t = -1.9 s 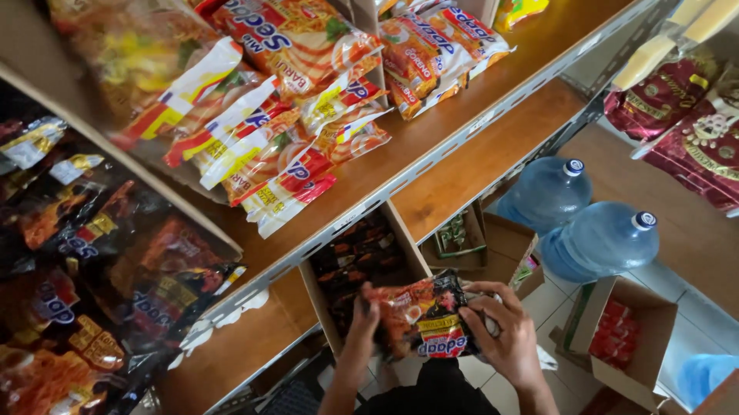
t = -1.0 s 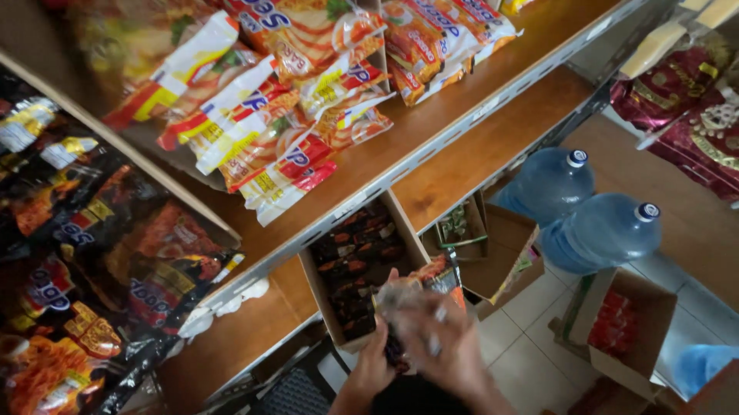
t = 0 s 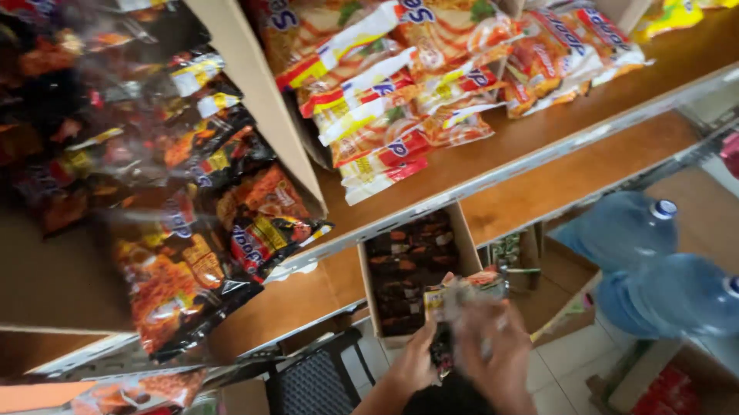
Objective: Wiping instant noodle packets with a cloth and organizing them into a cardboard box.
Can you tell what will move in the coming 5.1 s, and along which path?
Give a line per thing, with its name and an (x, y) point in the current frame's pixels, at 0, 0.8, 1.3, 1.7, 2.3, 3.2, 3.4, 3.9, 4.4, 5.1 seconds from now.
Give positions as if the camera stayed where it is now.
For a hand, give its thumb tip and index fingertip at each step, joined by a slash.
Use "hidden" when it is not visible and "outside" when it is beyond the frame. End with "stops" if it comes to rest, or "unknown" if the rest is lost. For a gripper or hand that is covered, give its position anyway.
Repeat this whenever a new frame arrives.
grey checked cloth: (464, 304) (508, 374) (491, 363) (486, 289) (379, 234) (459, 272) (481, 305) (477, 302) (511, 280) (562, 272)
black and orange noodle packet: (456, 309) (442, 335) (420, 344) (387, 244) (269, 229) (251, 216) stops
black and orange noodle packet: hidden hidden hidden hidden hidden hidden hidden hidden (458, 268) (544, 266)
left hand: (452, 351)/(443, 311) (382, 313)/(417, 291) (365, 329)/(384, 317) (369, 380)/(323, 327) (297, 332)/(259, 302) (377, 333)/(389, 322) (410, 312)/(416, 305) (395, 288)/(389, 283) (464, 271)/(458, 266) (509, 270)/(505, 276)
right hand: (463, 323)/(465, 310) (496, 321)/(485, 314) (475, 353)/(480, 347) (457, 287)/(469, 290) (339, 264)/(321, 253) (447, 265)/(455, 249) (477, 290)/(485, 283) (465, 314)/(482, 274) (519, 279)/(520, 257) (565, 296)/(566, 280)

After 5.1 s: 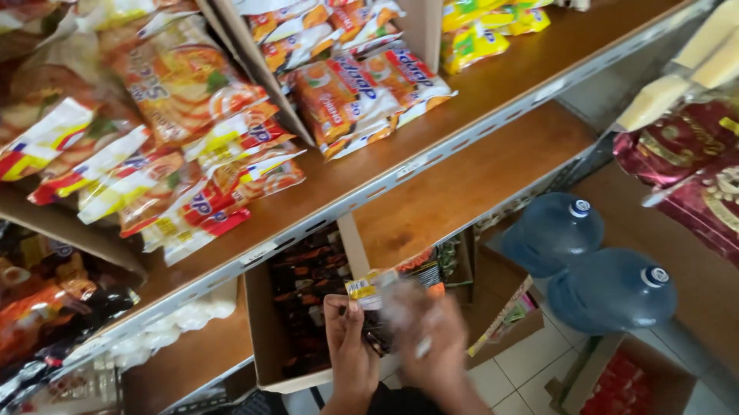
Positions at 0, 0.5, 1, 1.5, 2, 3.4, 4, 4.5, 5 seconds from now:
grey checked cloth: (400, 300) (447, 300) (470, 293) (470, 302) (475, 340) (432, 315) (444, 294) (447, 304) (462, 298)
black and orange noodle packet: (390, 294) (393, 292) (411, 308) (403, 306) (407, 309) (400, 332) (398, 313) (389, 309) (399, 311)
left hand: (353, 304)/(355, 309) (346, 302)/(350, 302) (366, 316)/(370, 319) (348, 305)/(353, 308) (352, 287)/(361, 283) (394, 353)/(402, 303) (393, 344)/(390, 323) (342, 314)/(381, 292) (349, 316)/(392, 301)
right hand: (404, 323)/(401, 308) (443, 326)/(451, 304) (463, 295)/(469, 278) (470, 293)/(473, 281) (457, 317)/(457, 312) (438, 334)/(433, 320) (447, 302)/(443, 291) (447, 308)/(447, 295) (453, 307)/(458, 294)

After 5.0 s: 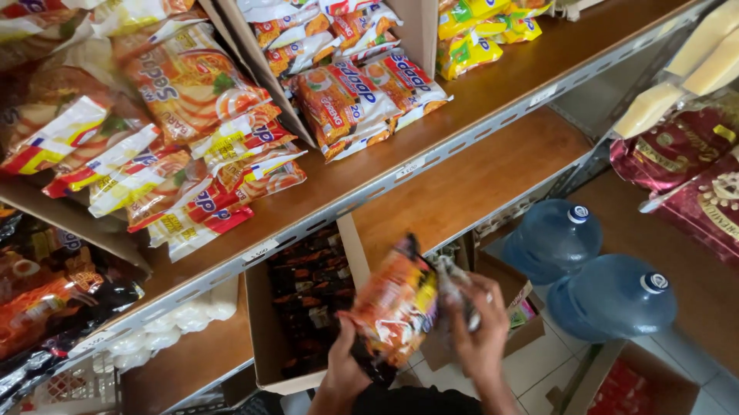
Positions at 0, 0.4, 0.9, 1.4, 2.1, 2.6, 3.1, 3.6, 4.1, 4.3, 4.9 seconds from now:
grey checked cloth: (453, 293) (443, 304) (474, 349) (410, 325) (451, 295) (472, 324) (468, 347) (399, 336) (337, 323) (371, 298) (357, 342)
black and orange noodle packet: (393, 307) (397, 323) (400, 329) (423, 303) (400, 319) (403, 325) (408, 319) (384, 291) (351, 298) (315, 329) (281, 339)
left hand: (344, 312)/(386, 298) (361, 322)/(395, 325) (335, 314)/(353, 319) (401, 348)/(399, 294) (361, 318)/(383, 286) (351, 316)/(379, 310) (342, 290)/(341, 271) (360, 326)/(363, 292) (329, 335)/(332, 306) (289, 360)/(297, 325) (259, 404)/(217, 374)
right hand: (445, 302)/(449, 289) (440, 318)/(444, 307) (454, 317)/(456, 316) (415, 343)/(424, 335) (450, 303)/(453, 298) (459, 295)/(465, 280) (455, 316)/(458, 318) (392, 360)/(393, 350) (333, 347)/(334, 340) (368, 296)/(372, 287) (335, 340)/(337, 327)

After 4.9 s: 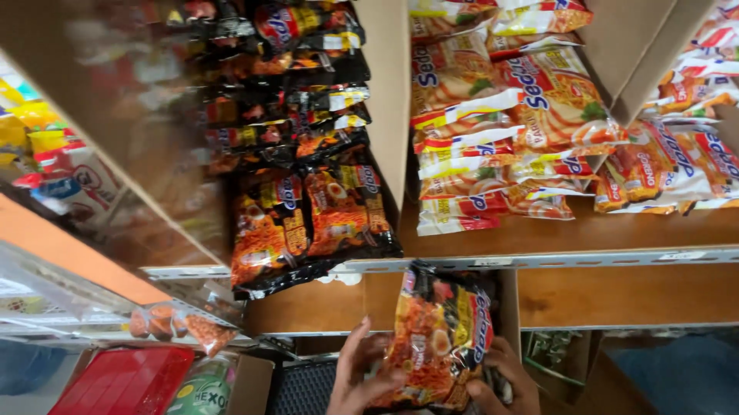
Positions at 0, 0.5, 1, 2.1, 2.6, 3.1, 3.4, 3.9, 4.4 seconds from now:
grey checked cloth: (497, 386) (403, 382) (425, 359) (462, 388) (508, 408) (510, 410) (509, 406) (532, 406) (501, 345)
black and orange noodle packet: (436, 340) (384, 290) (339, 203) (352, 192) stops
left hand: (401, 388)/(377, 338) (351, 338)/(349, 327) (328, 233)/(332, 222) (401, 375)/(418, 371) (431, 359)/(438, 346) (430, 343)/(430, 341) (431, 346)/(429, 343) (450, 336)/(440, 336) (432, 333)/(427, 346)
right hand: (477, 371)/(477, 357) (409, 336)/(398, 308) (434, 354)/(424, 347) (469, 368)/(466, 364) (505, 389)/(539, 391) (510, 389)/(536, 391) (508, 383)/(529, 383) (554, 393)/(559, 386) (496, 348)/(514, 335)

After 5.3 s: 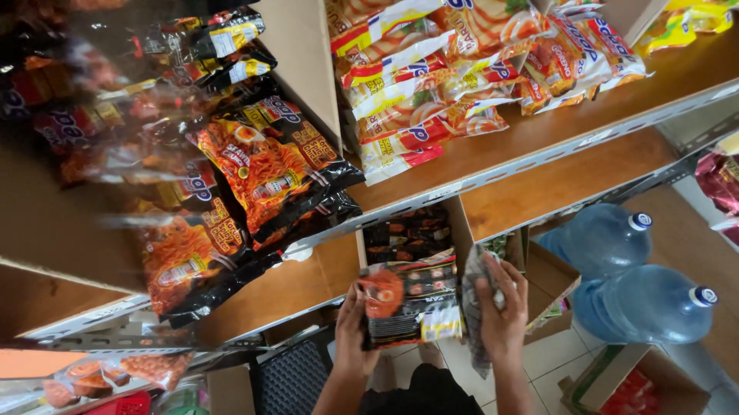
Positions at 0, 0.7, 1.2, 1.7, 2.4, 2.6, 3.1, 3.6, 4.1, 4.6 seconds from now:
grey checked cloth: (478, 300) (484, 318) (473, 307) (458, 293) (421, 314) (403, 315) (407, 296) (401, 307) (476, 347) (472, 350)
black and orange noodle packet: (411, 304) (433, 303) (414, 328) (407, 327) (393, 298) (411, 293) (405, 299) (402, 293) (390, 324) (394, 321)
left hand: (358, 290)/(370, 278) (342, 283)/(360, 273) (411, 343)/(414, 289) (372, 313)/(397, 272) (342, 302)/(380, 283) (361, 319)/(394, 309) (368, 310)/(405, 296) (345, 309)/(378, 269) (327, 297)/(367, 279) (334, 287)/(374, 272)
right hand: (479, 280)/(488, 260) (463, 319)/(471, 313) (467, 322)/(494, 307) (458, 291)/(461, 278) (432, 328)/(434, 314) (419, 328)/(416, 317) (409, 314)/(410, 302) (405, 331)/(415, 314) (449, 330)/(444, 317) (450, 333)/(458, 333)

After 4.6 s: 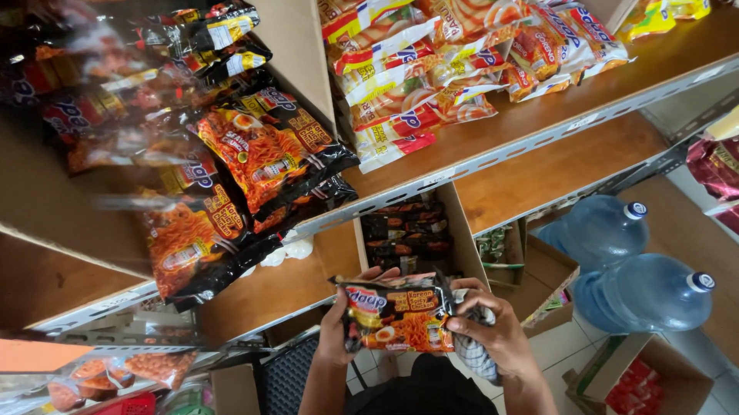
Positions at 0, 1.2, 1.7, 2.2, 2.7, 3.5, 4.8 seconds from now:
grey checked cloth: (475, 340) (398, 307) (390, 305) (389, 318) (387, 293) (443, 282) (469, 306)
black and orange noodle packet: (397, 315) (408, 289) (407, 285) (390, 280) (404, 274) (400, 295) (439, 274)
left hand: (337, 283)/(376, 268) (389, 326)/(389, 300) (360, 312)/(381, 262) (338, 297)/(376, 281) (357, 312)/(394, 297) (379, 311)/(408, 303) (398, 305)/(376, 264)
right hand: (452, 324)/(460, 324) (410, 326)/(410, 311) (400, 330)/(391, 313) (391, 342)/(380, 333) (399, 322)/(385, 304) (437, 277)/(438, 262) (443, 316)/(452, 313)

